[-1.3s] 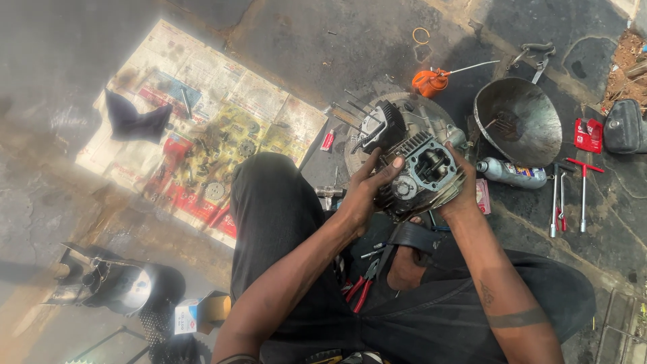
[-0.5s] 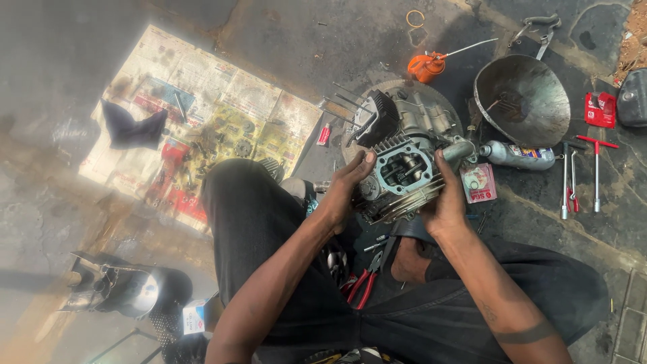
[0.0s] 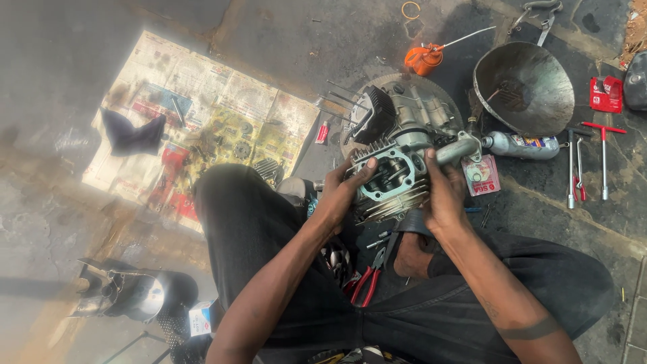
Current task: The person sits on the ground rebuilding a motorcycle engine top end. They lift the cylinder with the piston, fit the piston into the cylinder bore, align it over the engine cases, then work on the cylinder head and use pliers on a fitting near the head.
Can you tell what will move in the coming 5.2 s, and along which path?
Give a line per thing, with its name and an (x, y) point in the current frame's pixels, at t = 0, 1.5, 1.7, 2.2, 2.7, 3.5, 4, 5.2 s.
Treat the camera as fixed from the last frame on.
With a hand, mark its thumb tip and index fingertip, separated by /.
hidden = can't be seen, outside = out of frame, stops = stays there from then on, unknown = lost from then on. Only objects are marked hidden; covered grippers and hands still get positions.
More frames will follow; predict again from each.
metal cylinder head with curved intake pipe: (391, 180) (349, 133) (324, 109) (308, 81) (307, 88) (308, 88) (317, 88) (314, 88)
left hand: (372, 164)/(357, 155) (333, 162)/(329, 84) (302, 135)/(302, 77) (271, 118)/(269, 67) (267, 124)/(265, 76) (258, 119)/(265, 75) (264, 120)/(273, 73) (254, 107)/(268, 73)
right hand: (431, 154)/(421, 154) (345, 74)/(365, 98) (316, 65)/(337, 79) (302, 128)/(271, 112) (291, 130)/(275, 108) (288, 127)/(268, 119) (287, 127)/(268, 115) (284, 126)/(264, 114)

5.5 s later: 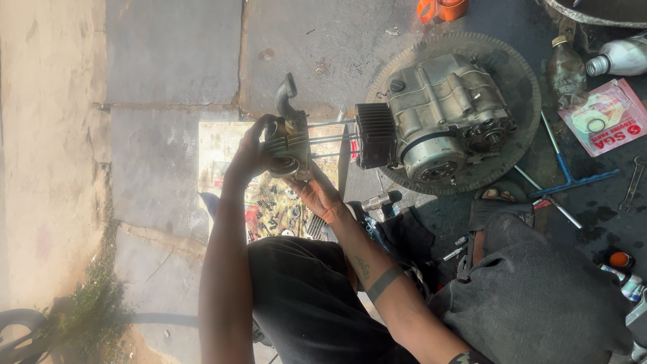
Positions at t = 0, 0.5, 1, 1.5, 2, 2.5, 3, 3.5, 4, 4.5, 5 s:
metal cylinder head with curved intake pipe: (286, 145) (287, 144) (293, 141) (298, 139) (301, 139) (304, 139) (312, 155) stops
black rag: (409, 234) (409, 234) (409, 234) (409, 234) (409, 234) (409, 234) (414, 226) (406, 237) (428, 295) (422, 334) (422, 334)
left hand: (285, 164)/(271, 117) (286, 164)/(276, 121) (285, 156)/(278, 115) (294, 163)/(286, 118) (302, 167)/(289, 116) (313, 156)/(292, 104) (307, 168)/(282, 127) (434, 209)/(428, 199) (408, 211)/(408, 199) (374, 177)/(364, 164) (399, 152)/(396, 142)
right hand: (311, 162)/(295, 154) (312, 160)/(297, 153) (312, 161)/(303, 147) (316, 161)/(306, 151) (326, 161)/(313, 150) (334, 156)/(325, 145) (411, 253)/(397, 213) (416, 177)/(417, 186) (427, 227)/(436, 221) (381, 169)/(405, 141) (395, 168)/(397, 155)

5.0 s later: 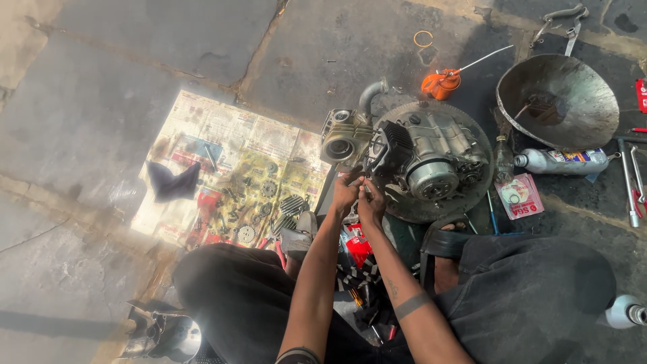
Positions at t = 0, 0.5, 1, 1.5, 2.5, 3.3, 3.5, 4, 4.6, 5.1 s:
left hand: (362, 180)/(360, 173) (365, 176)/(361, 173) (349, 175)/(350, 173) (349, 175)/(348, 176) (332, 158)/(333, 149) (335, 163)/(336, 154) (337, 165)/(337, 155) (337, 156)/(313, 138) (334, 158)/(318, 129) (337, 157)/(323, 135)
right hand: (361, 187)/(364, 179) (361, 188)/(366, 176) (342, 179)/(350, 164) (334, 179)/(349, 162) (337, 171)/(345, 156) (335, 168)/(339, 158) (335, 166)/(340, 155) (335, 171)/(343, 155) (335, 166)/(340, 154) (346, 185)/(352, 184)

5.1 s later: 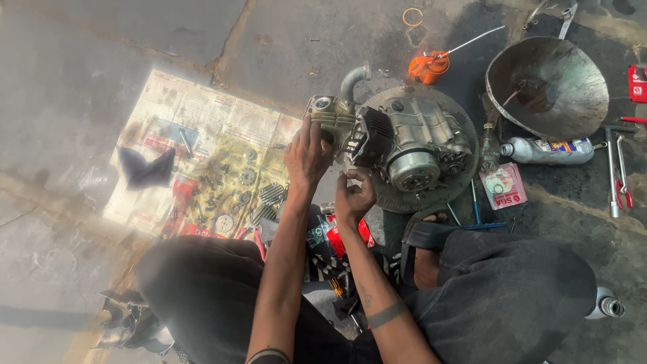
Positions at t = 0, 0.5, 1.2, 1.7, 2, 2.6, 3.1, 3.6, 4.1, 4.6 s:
metal cylinder head with curved intake pipe: (333, 121) (330, 117) (344, 125) (344, 124) (344, 126) (346, 124) (353, 125) (339, 121) (338, 114) (340, 122)
left hand: (329, 143)/(315, 120) (334, 138)/(323, 134) (334, 144)/(323, 134) (332, 138)/(323, 134) (333, 139)/(326, 140) (335, 141)/(328, 137) (336, 146)/(325, 137) (316, 118)/(295, 103) (316, 113)/(303, 108) (329, 143)/(327, 143)
right hand: (338, 172)/(344, 171) (371, 81)/(340, 61) (364, 92)/(370, 97) (363, 86)/(366, 89) (361, 84)/(362, 88) (370, 86)/(364, 90) (376, 83)/(365, 88) (376, 88)/(363, 61) (352, 97)/(350, 78) (360, 100)/(354, 84)

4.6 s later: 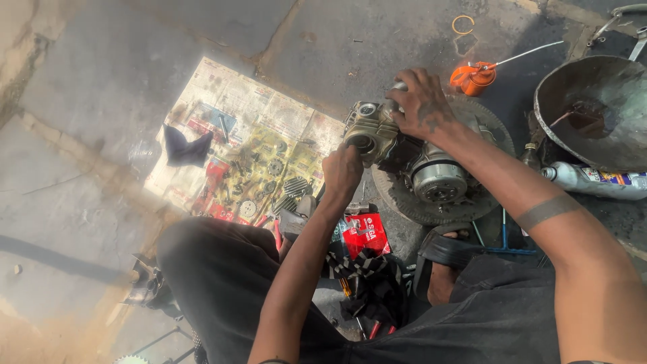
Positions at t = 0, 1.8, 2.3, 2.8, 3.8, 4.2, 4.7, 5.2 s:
metal cylinder head with curved intake pipe: (371, 132) (402, 136) (402, 136) (402, 136) (382, 144) (384, 141) (386, 140) (390, 142)
red-handled screwdriver: hidden hidden hidden outside (381, 183) (380, 187) (396, 176) (392, 186)
left hand: (357, 152)/(354, 152) (366, 270)/(364, 267) (377, 273)/(383, 250) (377, 168)/(355, 145) (369, 173)/(368, 162) (369, 172)/(371, 164) (376, 174)/(371, 164) (377, 170)/(372, 160)

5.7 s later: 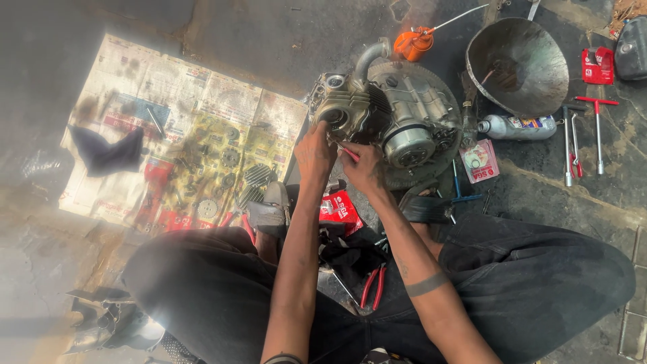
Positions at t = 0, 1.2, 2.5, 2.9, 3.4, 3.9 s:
metal cylinder head with curved intake pipe: (342, 104) (336, 101) (334, 94) (336, 92) (340, 92) (339, 96)
red-handled screwdriver: (348, 152) (354, 124) (348, 121) (348, 125) (353, 129) (347, 131)
left hand: (333, 138)/(327, 129) (345, 144)/(328, 126) (330, 130)/(319, 122) (335, 124)/(324, 119) (326, 125)/(320, 116) (313, 119)/(313, 116)
right hand: (341, 152)/(339, 139) (351, 130)/(349, 123) (343, 124)/(343, 117) (342, 128)/(339, 121) (344, 133)/(341, 122) (339, 133)/(336, 123)

